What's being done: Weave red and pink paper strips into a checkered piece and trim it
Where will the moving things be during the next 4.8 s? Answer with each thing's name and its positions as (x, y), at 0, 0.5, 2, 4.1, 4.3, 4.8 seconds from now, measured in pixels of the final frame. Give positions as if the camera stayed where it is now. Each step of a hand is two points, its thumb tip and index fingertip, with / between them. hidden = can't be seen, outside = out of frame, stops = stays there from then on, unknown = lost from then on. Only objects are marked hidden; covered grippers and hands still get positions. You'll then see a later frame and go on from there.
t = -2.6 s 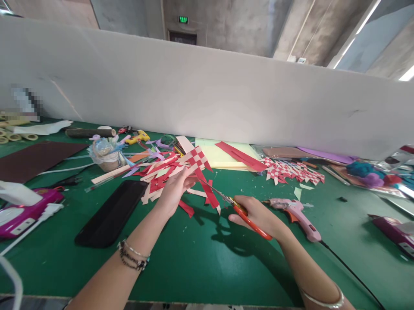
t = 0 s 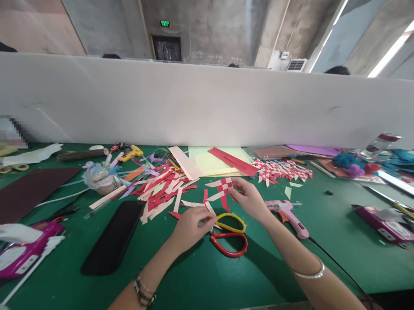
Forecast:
red and pink woven paper piece: (224, 187) (231, 187) (219, 236) stops
red and yellow handled scissors: (224, 235) (223, 231) (179, 216) stops
left hand: (217, 219)/(220, 223) (234, 255)/(239, 241) (180, 243)/(175, 249) unknown
right hand: (228, 187)/(225, 184) (239, 187)/(234, 180) (220, 228)/(212, 220) (177, 157)/(178, 155) stops

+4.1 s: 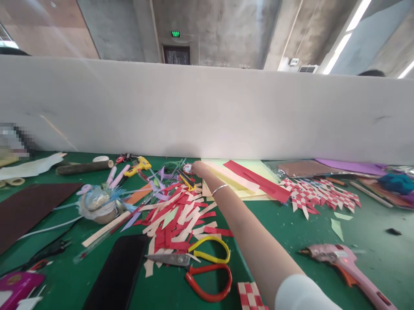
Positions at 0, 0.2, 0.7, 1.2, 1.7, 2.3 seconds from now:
right hand: (190, 172)/(191, 168) (189, 172)/(191, 169) (189, 172)/(189, 168) (195, 172)/(196, 172) (292, 296)/(290, 295) (296, 297)/(290, 288)

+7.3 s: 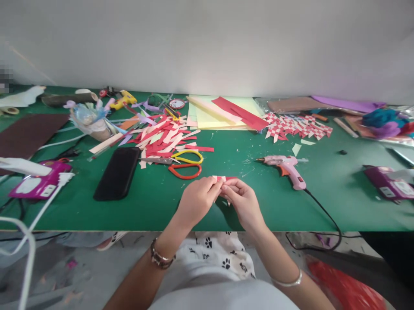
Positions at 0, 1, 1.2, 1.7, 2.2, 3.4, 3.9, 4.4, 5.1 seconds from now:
red and pink woven paper piece: (226, 183) (226, 183) (226, 183) (226, 183) (226, 183) (226, 183) (226, 183) (218, 189) (218, 189)
pink hot glue gun: (287, 166) (285, 166) (287, 164) (249, 169) (244, 170) (247, 168) (271, 168) stops
small googly eye: (221, 182) (200, 188) (201, 189) (194, 183) hidden hidden hidden (209, 185) (211, 187)
left hand: (222, 187)/(221, 183) (202, 191)/(203, 187) (202, 187)/(204, 187) (194, 182)/(196, 181) (218, 202)/(221, 198) (218, 202)/(221, 200) (218, 204)/(221, 204) (209, 187)/(210, 184) (211, 187)/(211, 187)
right hand: (223, 186)/(224, 186) (289, 180)/(293, 176) (295, 178)/(296, 173) (245, 185)/(257, 174) (246, 183)/(253, 173) (249, 180)/(257, 169) (268, 178)/(279, 169) (216, 200)/(218, 188) (216, 201)/(217, 189)

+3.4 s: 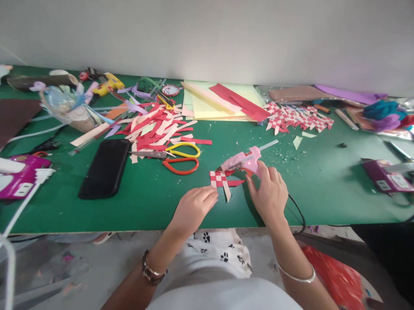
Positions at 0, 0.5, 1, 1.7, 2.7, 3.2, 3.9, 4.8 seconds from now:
red and pink woven paper piece: (220, 179) (220, 179) (217, 186) (217, 187) (217, 186) (217, 186) (217, 187) (219, 190)
pink hot glue gun: (247, 162) (272, 162) stops
left hand: (216, 199)/(219, 196) (217, 201)/(220, 200) (207, 183)/(208, 180) (209, 183)/(209, 182) (207, 186)/(209, 182) (203, 187)/(209, 183) (202, 189)/(209, 185) (197, 191)/(198, 174)
right hand: (248, 175)/(257, 163) (268, 172)/(280, 162) (214, 196)/(216, 184) (214, 197)/(215, 184) (214, 196)/(215, 185) (214, 196)/(215, 185) (214, 196)/(215, 184) (231, 188)/(226, 175)

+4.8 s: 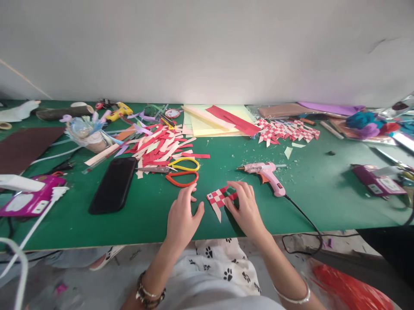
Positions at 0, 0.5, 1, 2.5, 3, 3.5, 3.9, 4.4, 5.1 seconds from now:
red and pink woven paper piece: (217, 199) (216, 201) (210, 192) hidden hidden hidden hidden hidden hidden
small googly eye: (210, 197) (209, 196) (204, 184) hidden hidden hidden hidden hidden hidden
left hand: (198, 202)/(198, 186) (197, 201)/(196, 186) (210, 197)/(213, 208) (196, 202)/(200, 212) (196, 202)/(199, 211) (195, 212)/(194, 224) (188, 214)/(189, 226) (193, 216)/(194, 227) (188, 216)/(193, 221)
right hand: (229, 198)/(224, 185) (228, 194)/(220, 189) (224, 188)/(223, 185) unknown

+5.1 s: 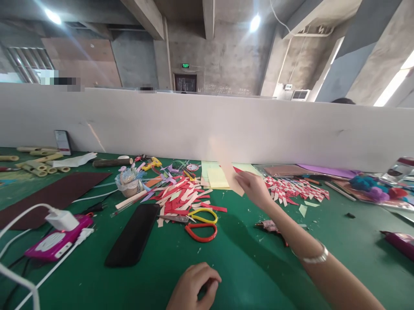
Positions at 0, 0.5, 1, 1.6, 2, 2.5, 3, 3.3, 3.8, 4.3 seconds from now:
pink hot glue gun: (273, 228) (273, 228) (273, 228) (273, 228) (273, 228) (273, 228) (273, 228) (287, 232) (304, 235) (302, 245)
long pale pink paper sheet: (228, 171) (223, 218) (217, 221) (220, 230) (224, 231) (213, 273) (204, 279) (208, 282) (208, 280) (202, 282)
left hand: (216, 276)/(220, 287) (126, 247)/(121, 232) (130, 249)/(122, 233) (132, 246)/(121, 229) (123, 240)/(118, 223) (228, 302)/(243, 290) (215, 281)/(230, 266) (221, 295)/(232, 272) (217, 289)/(232, 272) (227, 289)/(229, 289)
right hand: (237, 179)/(238, 186) (247, 249)/(248, 256) (243, 262)/(250, 281) (244, 269)/(246, 284) (246, 275)/(239, 277) outside (287, 253)/(286, 247) (288, 243)/(293, 234) (310, 245)/(311, 238) (250, 293)/(248, 289)

